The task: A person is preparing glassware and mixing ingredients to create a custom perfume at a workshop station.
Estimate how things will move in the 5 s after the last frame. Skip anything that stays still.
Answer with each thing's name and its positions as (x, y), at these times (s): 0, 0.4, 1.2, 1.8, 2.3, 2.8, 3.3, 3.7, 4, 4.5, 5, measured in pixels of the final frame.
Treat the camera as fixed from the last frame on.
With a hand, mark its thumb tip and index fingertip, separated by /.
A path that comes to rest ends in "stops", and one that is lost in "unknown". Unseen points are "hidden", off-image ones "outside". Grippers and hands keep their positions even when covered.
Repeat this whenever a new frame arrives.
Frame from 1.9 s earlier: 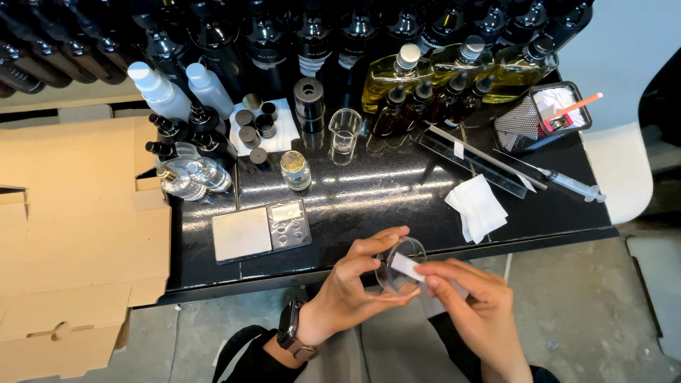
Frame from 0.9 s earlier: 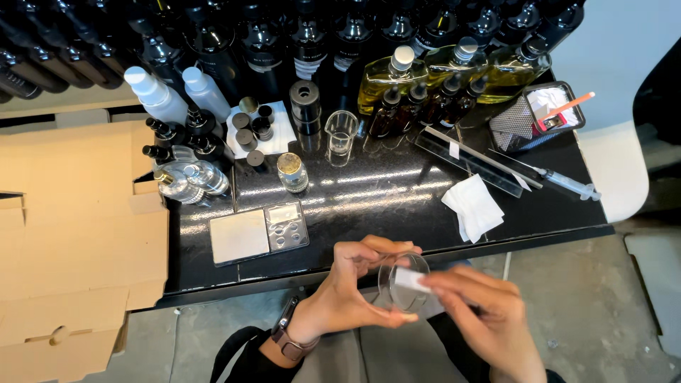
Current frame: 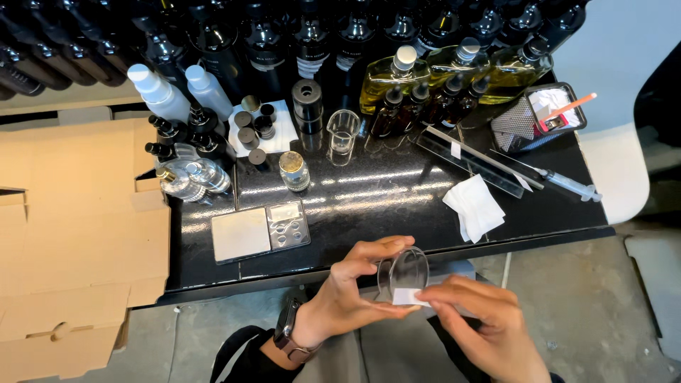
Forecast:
wide clear glass beaker: (402, 277) (402, 280) (402, 279) (402, 272) (403, 273) (400, 278) (400, 277) (396, 264) (399, 265) (400, 260) (399, 259)
white paper scent strip: (412, 297) (421, 276) (420, 289) (412, 274) (412, 274) (411, 282) (411, 284) (409, 264) (411, 265) (410, 248) (405, 251)
left hand: (412, 310)/(377, 264) (414, 321)/(378, 258) (413, 321)/(376, 256) (414, 304)/(377, 272) (418, 311)/(376, 264) (403, 318)/(374, 253) (407, 311)/(373, 251) (408, 302)/(366, 249) (411, 301)/(373, 251) (412, 296)/(373, 248) (412, 293)/(372, 247)
right hand: (436, 300)/(417, 297) (444, 287)/(427, 277) (444, 296)/(427, 293) (430, 285)/(418, 274) (432, 285)/(418, 275) (433, 287)/(417, 286) (433, 290)/(415, 283) (449, 276)/(420, 268) (453, 282)/(418, 270) (446, 267)/(419, 253) (443, 269)/(413, 253)

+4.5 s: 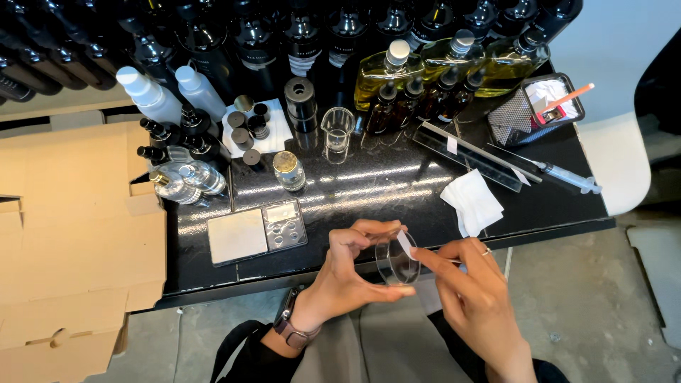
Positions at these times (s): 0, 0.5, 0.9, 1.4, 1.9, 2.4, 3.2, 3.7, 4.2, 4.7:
wide clear glass beaker: (397, 259) (396, 257) (396, 215) (392, 204) (395, 212) (399, 229) (393, 231) (394, 244) stops
white paper scent strip: (408, 246) (402, 249) (405, 201) (400, 191) (409, 193) (414, 216) (403, 237) (411, 248) (410, 241) (403, 251)
left hand: (410, 294)/(369, 246) (409, 291)/(368, 245) (419, 245)/(369, 199) (412, 230)/(365, 191) (414, 241)/(365, 199) (417, 261)/(369, 212) (412, 261)/(364, 217) (413, 275)/(365, 228) (411, 275)/(365, 231) (412, 275)/(373, 233)
right hand: (444, 264)/(416, 251) (441, 266)/(410, 251) (450, 228)/(416, 210) (440, 219)/(412, 200) (446, 219)/(420, 205) (451, 235)/(420, 224) (447, 254)/(412, 241) (449, 267)/(421, 254) (449, 261)/(420, 248) (441, 268)/(414, 256)

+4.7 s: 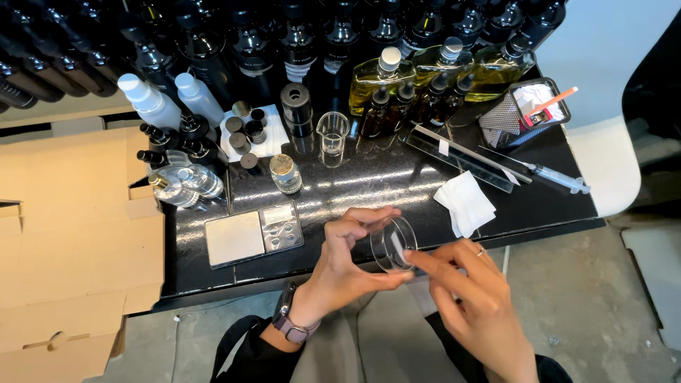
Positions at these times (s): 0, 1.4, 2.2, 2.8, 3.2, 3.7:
white paper scent strip: (399, 249) (414, 244) (412, 241) (415, 258) (402, 255) (403, 255)
left hand: (408, 272)/(369, 232) (410, 281)/(373, 246) (407, 282)/(369, 244) (406, 284)/(371, 242) (405, 282)/(369, 243) (386, 276)/(369, 234)
right hand: (436, 265)/(409, 254) (435, 255)/(416, 254) (438, 250)/(417, 248) (438, 258)/(419, 260) (426, 263)/(406, 260) (427, 258)/(406, 260)

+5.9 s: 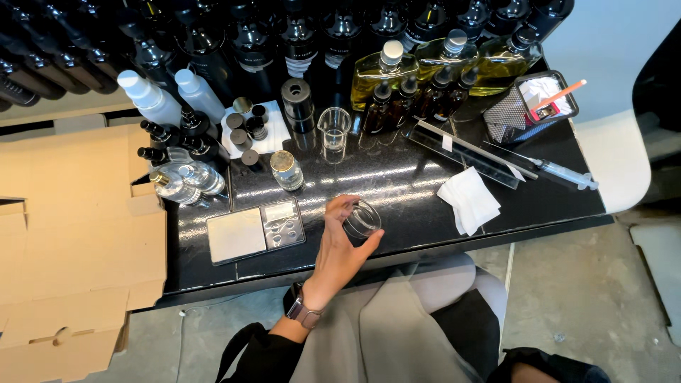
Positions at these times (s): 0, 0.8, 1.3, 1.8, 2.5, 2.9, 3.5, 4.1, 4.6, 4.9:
white paper scent strip: hidden (487, 149) (478, 148) (481, 147) (465, 160) (469, 153) stops
folded white tissue: (468, 199) (468, 199) (468, 199) (468, 199) (468, 199) (468, 199) (445, 189) (389, 200) stops

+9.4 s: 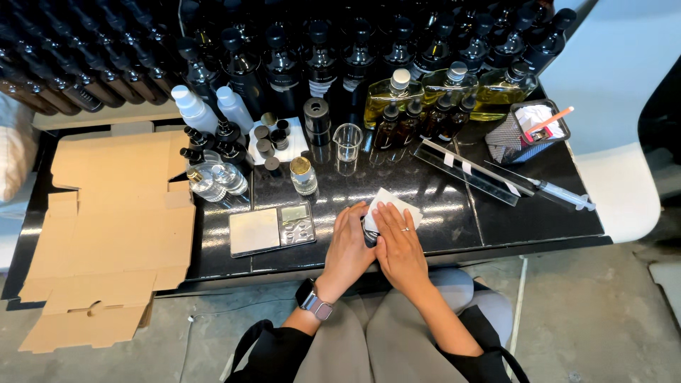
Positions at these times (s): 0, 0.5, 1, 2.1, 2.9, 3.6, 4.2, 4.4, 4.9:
folded white tissue: (392, 211) (393, 211) (393, 213) (393, 211) (393, 211) (385, 208) (373, 213) (372, 214) (371, 218)
right hand: (379, 236)/(372, 211) (380, 237)/(372, 211) (380, 237)/(373, 211) (380, 237)/(373, 211) (380, 237)/(373, 211) (385, 223)/(374, 216) (374, 221)/(372, 220) (375, 220)/(375, 221) (374, 225)/(375, 226)

